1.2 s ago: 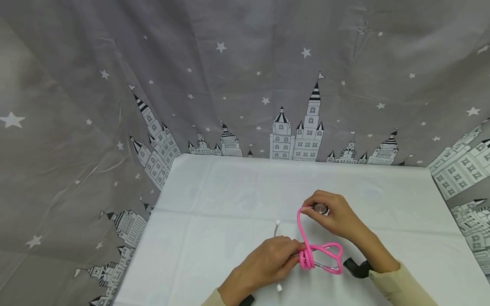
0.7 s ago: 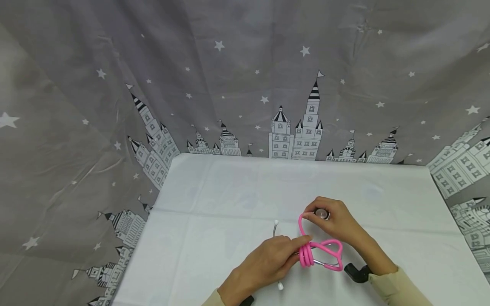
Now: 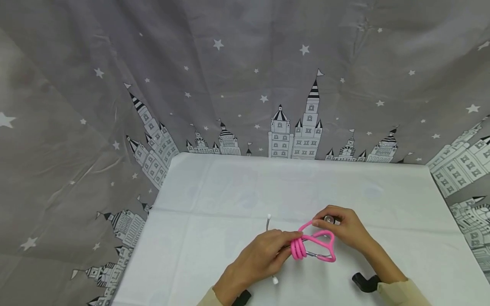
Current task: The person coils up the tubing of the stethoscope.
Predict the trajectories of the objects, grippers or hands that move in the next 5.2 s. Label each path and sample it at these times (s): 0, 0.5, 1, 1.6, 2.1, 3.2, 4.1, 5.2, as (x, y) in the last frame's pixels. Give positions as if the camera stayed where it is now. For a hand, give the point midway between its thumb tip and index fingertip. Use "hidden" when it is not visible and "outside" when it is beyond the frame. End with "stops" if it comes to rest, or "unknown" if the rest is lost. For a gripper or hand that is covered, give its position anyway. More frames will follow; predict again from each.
pink stethoscope: (299, 248) (295, 247) (292, 246) (286, 235) (282, 226) (288, 233) (290, 233) (291, 238)
left hand: (290, 242) (286, 241) (283, 240) (277, 229) (270, 220) (275, 227) (277, 228) (280, 232)
right hand: (305, 222) (309, 223) (310, 224) (309, 239) (296, 249) (290, 239) (298, 226) (299, 233)

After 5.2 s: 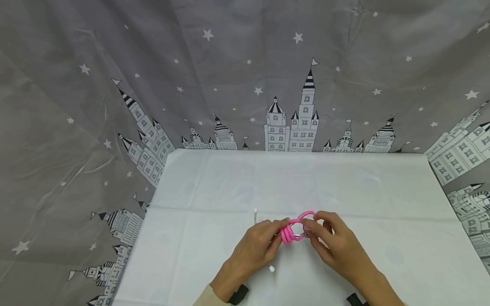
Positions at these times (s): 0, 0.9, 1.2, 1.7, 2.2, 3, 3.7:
right hand: (295, 228) (301, 242) (302, 238) (300, 233) (302, 232) (302, 231) (311, 231)

